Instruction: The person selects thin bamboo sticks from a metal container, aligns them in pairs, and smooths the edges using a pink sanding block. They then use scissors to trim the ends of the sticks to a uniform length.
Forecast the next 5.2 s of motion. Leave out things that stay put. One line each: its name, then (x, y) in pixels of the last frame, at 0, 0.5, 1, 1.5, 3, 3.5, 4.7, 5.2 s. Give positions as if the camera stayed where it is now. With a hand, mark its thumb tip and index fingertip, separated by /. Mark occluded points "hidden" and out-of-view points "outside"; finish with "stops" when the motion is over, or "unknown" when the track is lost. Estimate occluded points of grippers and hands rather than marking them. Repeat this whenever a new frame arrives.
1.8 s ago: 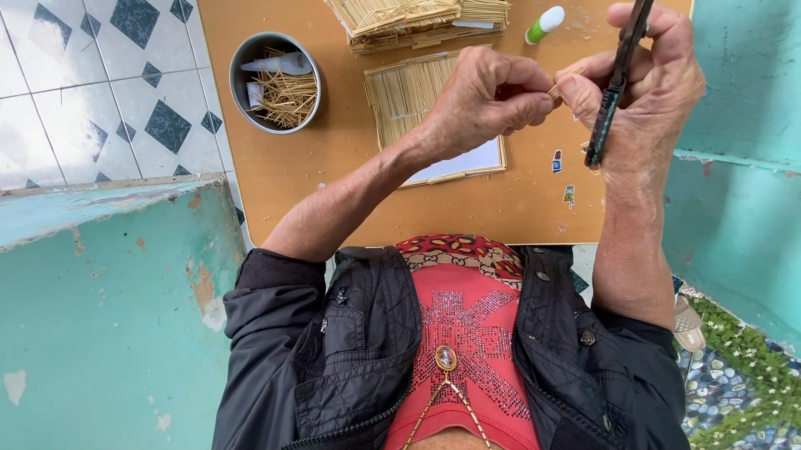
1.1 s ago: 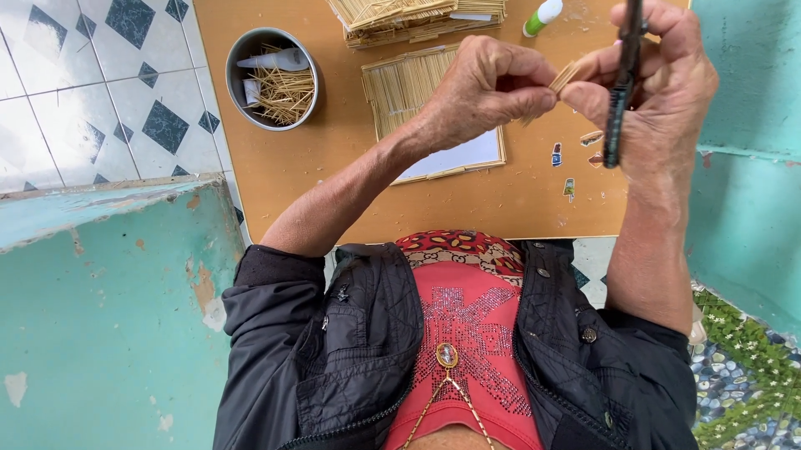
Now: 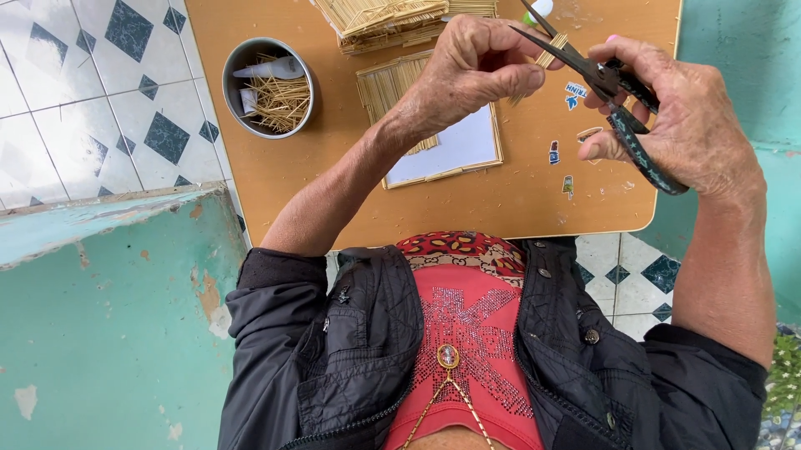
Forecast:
black metal scissors: (601, 80) (597, 83) (595, 82) (596, 82) (686, 24) (595, 21) (566, 31) (561, 77)
small bundle of bamboo sticks: (543, 61) (542, 65) (541, 65) (542, 65) (595, 1) hidden (508, 68) (494, 34)
left hand: (545, 75)/(552, 71) (539, 82)/(552, 76) (541, 83)/(554, 72) (543, 84)/(554, 71) (598, 10)/(590, 1) (526, 4)/(528, 14) (501, 80)/(495, 87) (481, 54)/(499, 43)
right hand: (576, 158)/(595, 60) (566, 159)/(584, 67) (572, 154)/(580, 75) (571, 147)/(584, 82) (616, 36)/(658, 1) outside (522, 77)/(532, 9) (541, 143)/(544, 64)

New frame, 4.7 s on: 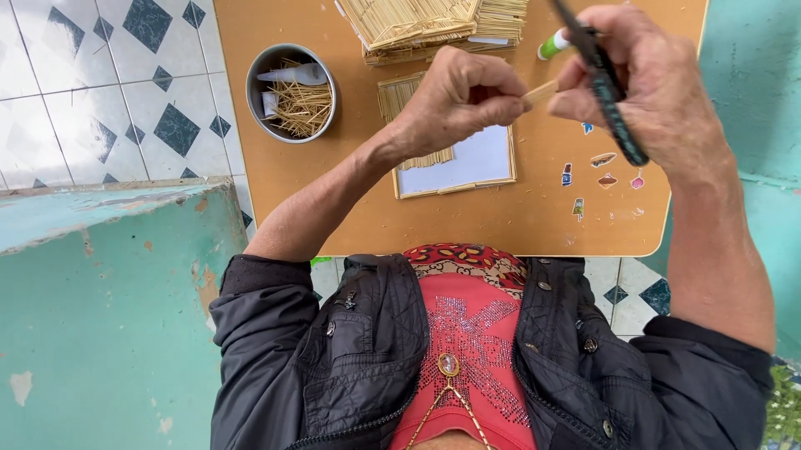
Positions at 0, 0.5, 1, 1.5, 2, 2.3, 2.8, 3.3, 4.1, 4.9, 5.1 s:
black metal scissors: (596, 65) (585, 107) (579, 104) (573, 100) (572, 101) (571, 103) (572, 104) (578, 129) (535, 158) stops
small bundle of bamboo sticks: (536, 95) (527, 63) (526, 72) (527, 76) (525, 77) (525, 79) (525, 82) (518, 78) (539, 108) stops
left hand: (528, 106)/(521, 113) (512, 82)/(530, 72) (516, 89)/(530, 74) (515, 92)/(532, 74) (514, 94)/(531, 76) (516, 96)/(525, 87) (526, 97)/(520, 104) (518, 94)/(516, 94) (540, 112)/(540, 115) stops
right hand: (549, 105)/(564, 41) (562, 170)/(569, 93) (551, 166)/(563, 92) (539, 168)/(565, 85) (538, 160)/(565, 89) (542, 149)/(565, 97) (544, 155)/(568, 96) (580, 168)/(541, 137) (559, 186)/(504, 200) (554, 186)/(502, 204) (553, 190)/(501, 204)

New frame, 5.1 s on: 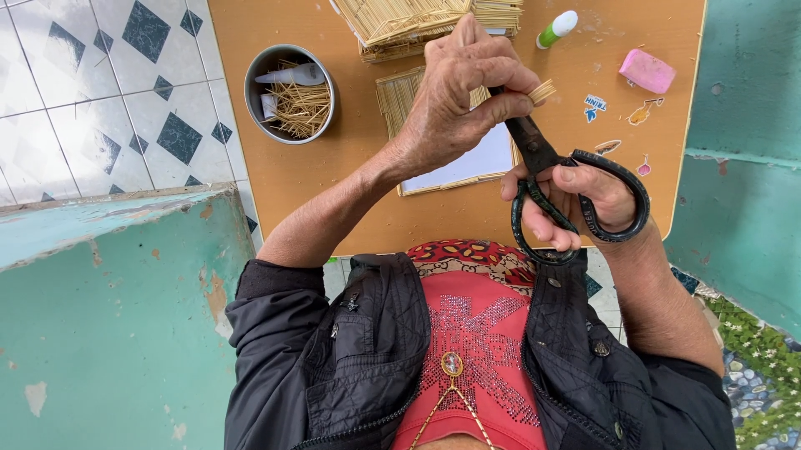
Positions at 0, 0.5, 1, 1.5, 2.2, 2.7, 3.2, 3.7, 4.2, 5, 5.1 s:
black metal scissors: (534, 146) (532, 148) (536, 147) (533, 147) (588, 142) (623, 109) (612, 107) (608, 101) (604, 100) (610, 103) (612, 103)
small bundle of bamboo sticks: (539, 94) (535, 90) (538, 88) (536, 87) (528, 37) (548, 52) (550, 67) (548, 68) (549, 70) (554, 71) (557, 70)
left hand: (542, 98)/(540, 98) (535, 97)/(531, 98) (542, 92)/(539, 99) (537, 92)/(533, 99) (525, 55)/(534, 48) (538, 78)/(545, 74) (538, 89)/(540, 89) (535, 87)/(553, 75) (536, 90)/(547, 82) (541, 91)/(560, 76) (542, 91)/(564, 75)
right hand: (558, 175)/(505, 193) (553, 175)/(504, 195) (557, 177)/(506, 191) (554, 176)/(503, 192) (569, 202)/(571, 141) (594, 181)/(600, 89) (587, 176)/(591, 87) (577, 176)/(591, 85) (571, 172)/(588, 88) (581, 147)/(585, 91) (586, 146)/(588, 93)

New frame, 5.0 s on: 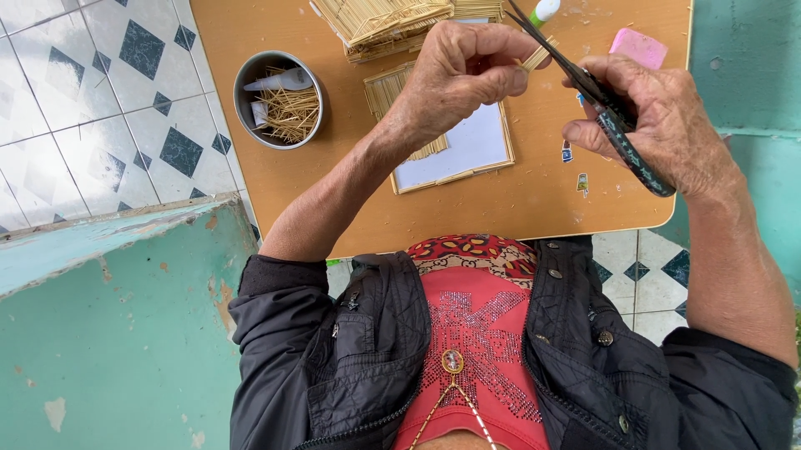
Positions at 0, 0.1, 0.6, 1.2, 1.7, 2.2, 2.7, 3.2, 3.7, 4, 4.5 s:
black metal scissors: (589, 87) (592, 87) (600, 89) (597, 90) (607, 87) (634, 74) (622, 102) (568, 137) (553, 138) stops
small bundle of bamboo sticks: (534, 59) (537, 58) (543, 61) (543, 62) (557, 58) (558, 45) (487, 72) (469, 112) (464, 121) (457, 123) (449, 124)
pink sanding block: (638, 49) (638, 49) (638, 49) (638, 49) (638, 49) (638, 49) (638, 49) (638, 49) (638, 49) (637, 40) (567, 15)
left hand: (523, 80)/(541, 64) (524, 80)/(545, 63) (531, 82)/(550, 71) (528, 84)/(547, 76) (543, 83)/(561, 67) (543, 67)/(567, 51) (486, 90)/(495, 71) (475, 124)/(479, 111) (466, 138)/(471, 121) (459, 141)/(464, 125) (452, 140)/(457, 124)
right hand: (571, 134)/(571, 77) (576, 133)/(574, 79) (579, 137)/(582, 79) (577, 135)/(577, 78) (590, 126)/(584, 93) (600, 97)/(599, 90) (605, 147)/(636, 99) (557, 169)/(590, 140) (627, 81)/(632, 85) (642, 53)/(659, 43) outside/(582, 8)

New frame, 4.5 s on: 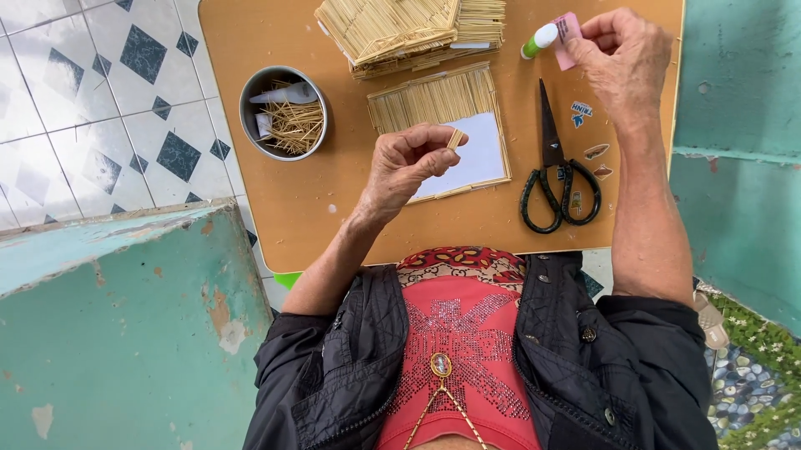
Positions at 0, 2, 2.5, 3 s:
small bundle of bamboo sticks: (453, 140) (432, 133) (426, 132) (435, 136)
pink sanding block: (567, 40) hidden hidden (745, 46)
left hand: (456, 155)/(461, 140) (435, 146)/(440, 130) (428, 145)/(432, 130) (437, 150)/(444, 135)
right hand: (562, 23)/(580, 33) outside unknown

